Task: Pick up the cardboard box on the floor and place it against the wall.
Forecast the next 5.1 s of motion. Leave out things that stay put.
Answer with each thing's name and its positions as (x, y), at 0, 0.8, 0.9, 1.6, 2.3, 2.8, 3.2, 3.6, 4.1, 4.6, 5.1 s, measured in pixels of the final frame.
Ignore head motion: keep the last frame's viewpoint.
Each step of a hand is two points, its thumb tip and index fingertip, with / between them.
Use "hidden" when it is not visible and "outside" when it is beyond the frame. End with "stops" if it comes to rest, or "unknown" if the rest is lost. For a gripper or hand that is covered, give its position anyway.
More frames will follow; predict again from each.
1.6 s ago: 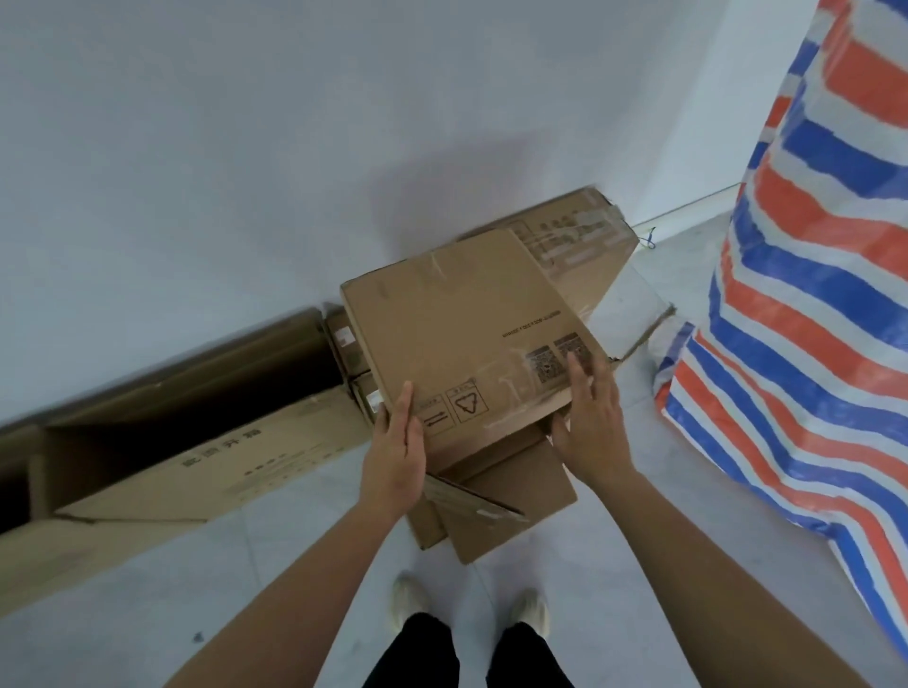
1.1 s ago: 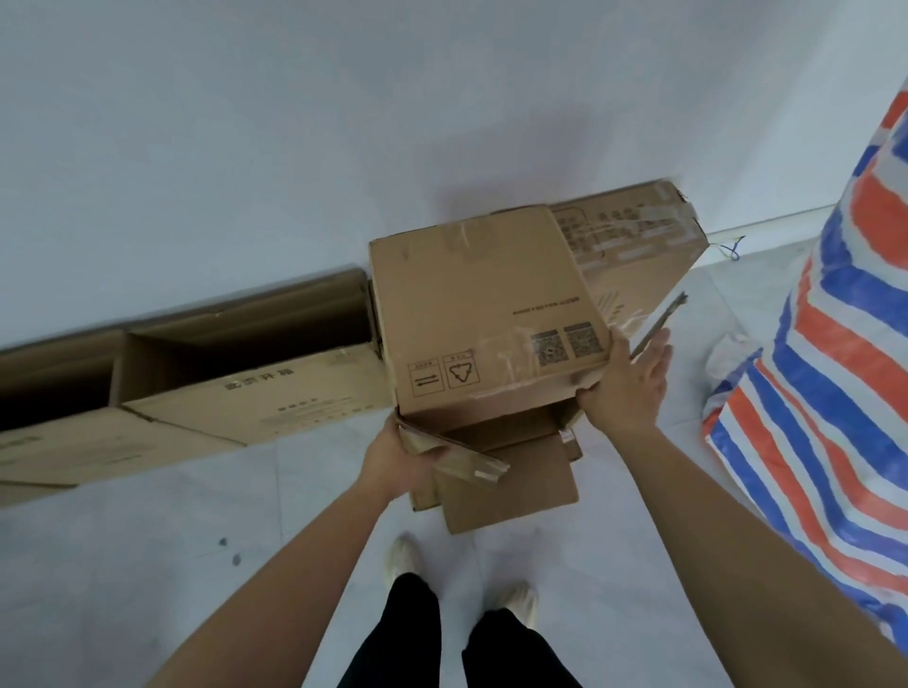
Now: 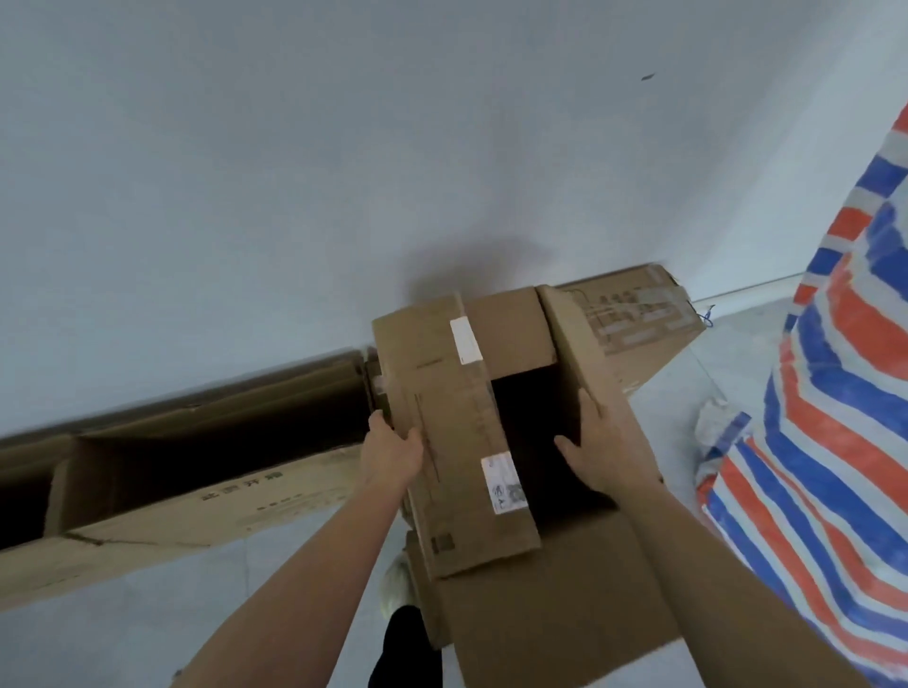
SF Express cardboard box with open flaps: (508, 447) (476, 409) (476, 403) (457, 371) (454, 378) (478, 352) (478, 352) hidden hidden hidden hidden
left hand: (416, 422)/(377, 407) (390, 463)/(376, 412) (399, 503)/(400, 418) (419, 427)/(392, 432) (416, 369)/(407, 384) (686, 372)/(630, 418) unknown
right hand: (558, 432)/(589, 387) (570, 419)/(588, 434) (579, 416)/(582, 418) (566, 430)/(570, 387) (551, 434)/(539, 399) (797, 535)/(805, 521) unknown

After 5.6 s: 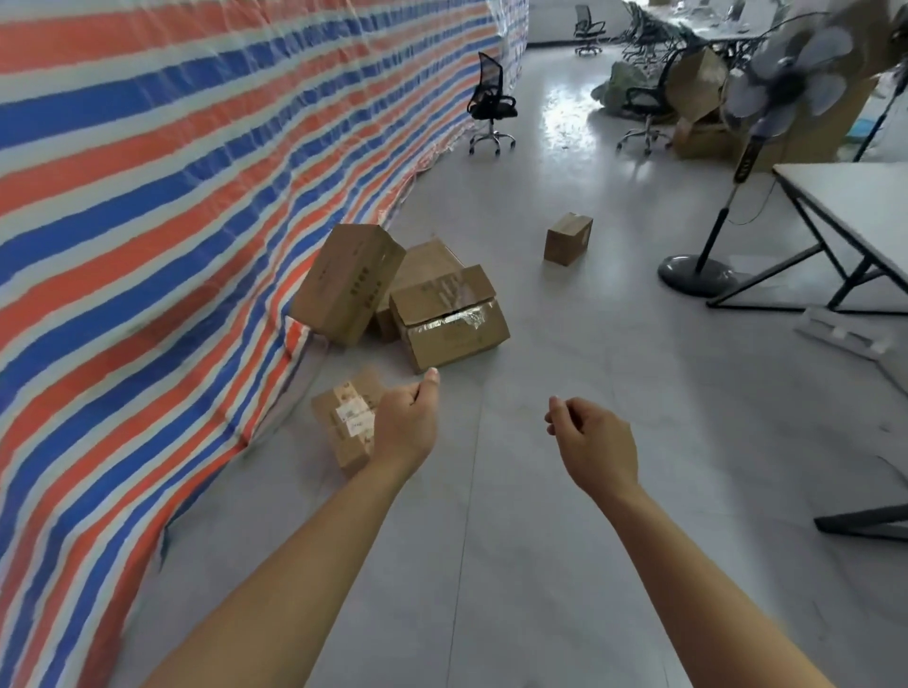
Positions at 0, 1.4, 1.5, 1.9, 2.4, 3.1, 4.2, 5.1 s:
wide cardboard box with green logo and tape strips: (450, 318) (450, 318) (450, 318) (445, 315) (439, 329) (440, 354) (436, 354) (400, 297)
left hand: (432, 365)/(427, 412) (442, 204)/(449, 205) (442, 218)/(450, 221) (442, 270)/(444, 274) (432, 264)/(434, 287) (459, 322)/(455, 335) (461, 336)/(468, 350) (460, 155)/(453, 164)
right hand: (556, 398)/(546, 427) (479, 198)/(486, 201) (479, 208)/(484, 213) (475, 255)/(477, 251) (474, 260)/(479, 266) (478, 291)/(479, 289) (462, 293)/(469, 288) (409, 140)/(401, 149)

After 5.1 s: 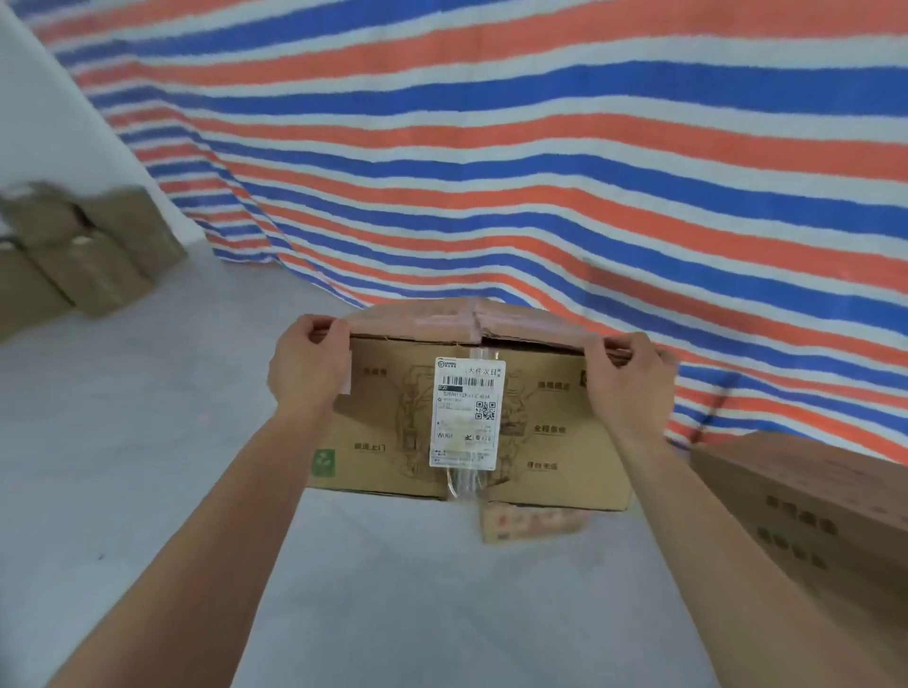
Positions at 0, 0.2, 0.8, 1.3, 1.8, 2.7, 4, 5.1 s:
wide cardboard box with green logo and tape strips: (468, 411) (273, 373) (84, 310) outside outside outside (61, 146) (113, 210)
left hand: (335, 318)/(339, 318) (74, 289)/(86, 293) outside outside outside outside (37, 143)/(30, 154) (94, 211)/(85, 217)
right hand: (593, 334)/(608, 340) (337, 267)/(389, 276) (102, 251)/(157, 242) outside/(14, 207) outside/(32, 196) outside/(32, 146) (66, 132)/(85, 136) (122, 205)/(130, 203)

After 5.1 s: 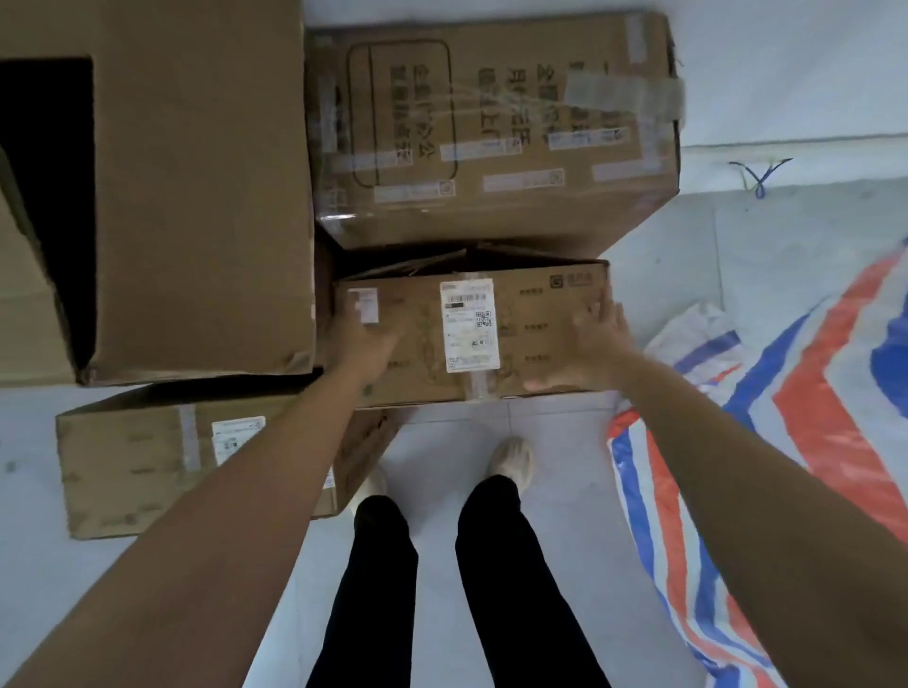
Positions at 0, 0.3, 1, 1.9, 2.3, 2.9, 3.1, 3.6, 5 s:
left hand: (397, 318)/(354, 291) (399, 353)/(383, 320) (470, 159)/(378, 312) unknown
right hand: (521, 381)/(570, 282) (517, 386)/(547, 309) (782, 304)/(728, 313) unknown

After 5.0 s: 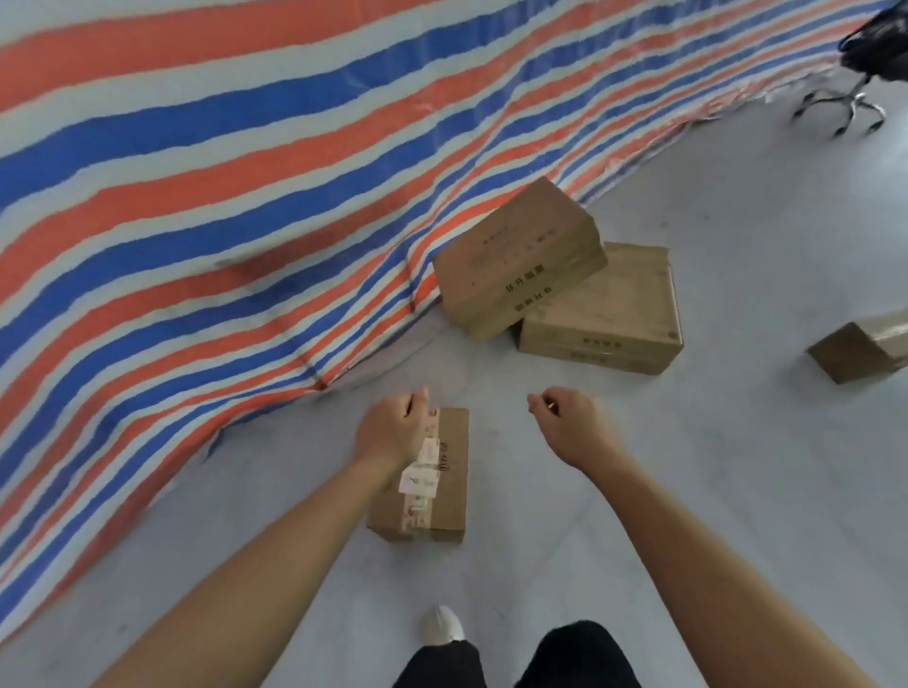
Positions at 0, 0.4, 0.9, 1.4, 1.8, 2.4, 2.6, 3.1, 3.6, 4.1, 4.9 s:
small cardboard box with red print and barcode: (423, 477) (423, 477) (423, 477) (413, 458) (376, 402) outside hidden hidden hidden hidden hidden
left hand: (422, 387)/(421, 432) (387, 424)/(393, 441) (398, 506)/(363, 506) (373, 467)/(369, 476) (275, 368)/(260, 379) unknown
right hand: (534, 394)/(544, 424) (460, 405)/(469, 421) (445, 516)/(469, 480) (434, 464)/(452, 463) (355, 320)/(386, 300) outside unknown

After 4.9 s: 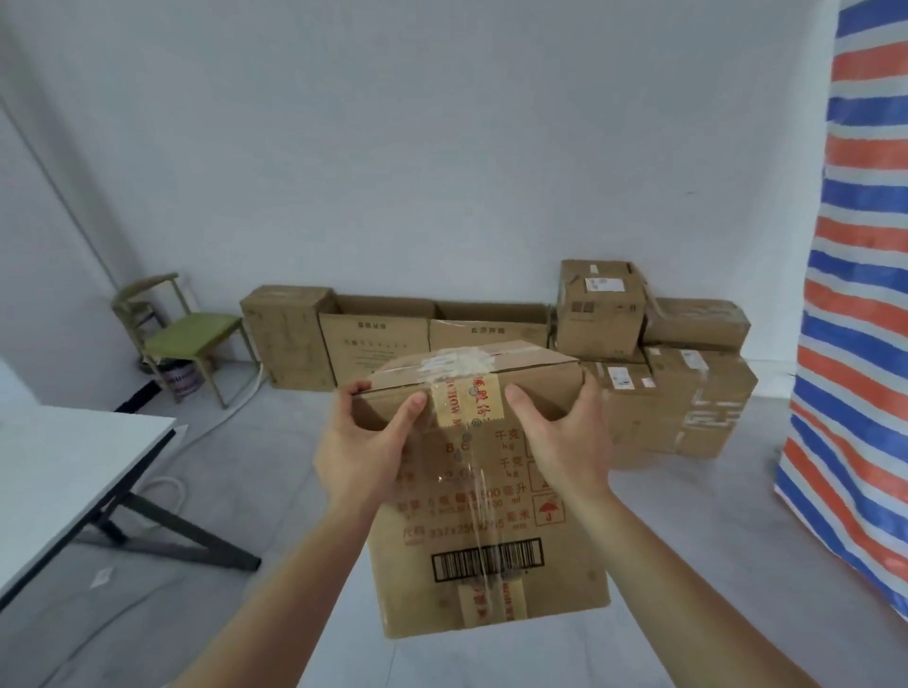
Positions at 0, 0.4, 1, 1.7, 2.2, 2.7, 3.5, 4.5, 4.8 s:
small cardboard box with red print and barcode: (480, 491) (424, 352) (462, 314) (479, 317) (500, 374) (513, 379) (489, 252) hidden hidden
left hand: (422, 392)/(372, 380) (395, 295)/(366, 292) (449, 272)/(431, 273) (468, 290)/(460, 299) (487, 350)/(479, 354) (495, 357)/(494, 364) (529, 201)/(517, 211) (623, 243)/(603, 272) (848, 564)/(743, 549)
right hand: (508, 384)/(567, 362) (451, 301)/(483, 290) (489, 287)/(499, 280) (495, 290)/(512, 296) (514, 347)/(533, 352) (525, 363)/(537, 361) (555, 217)/(549, 226) (624, 298)/(626, 324) outside

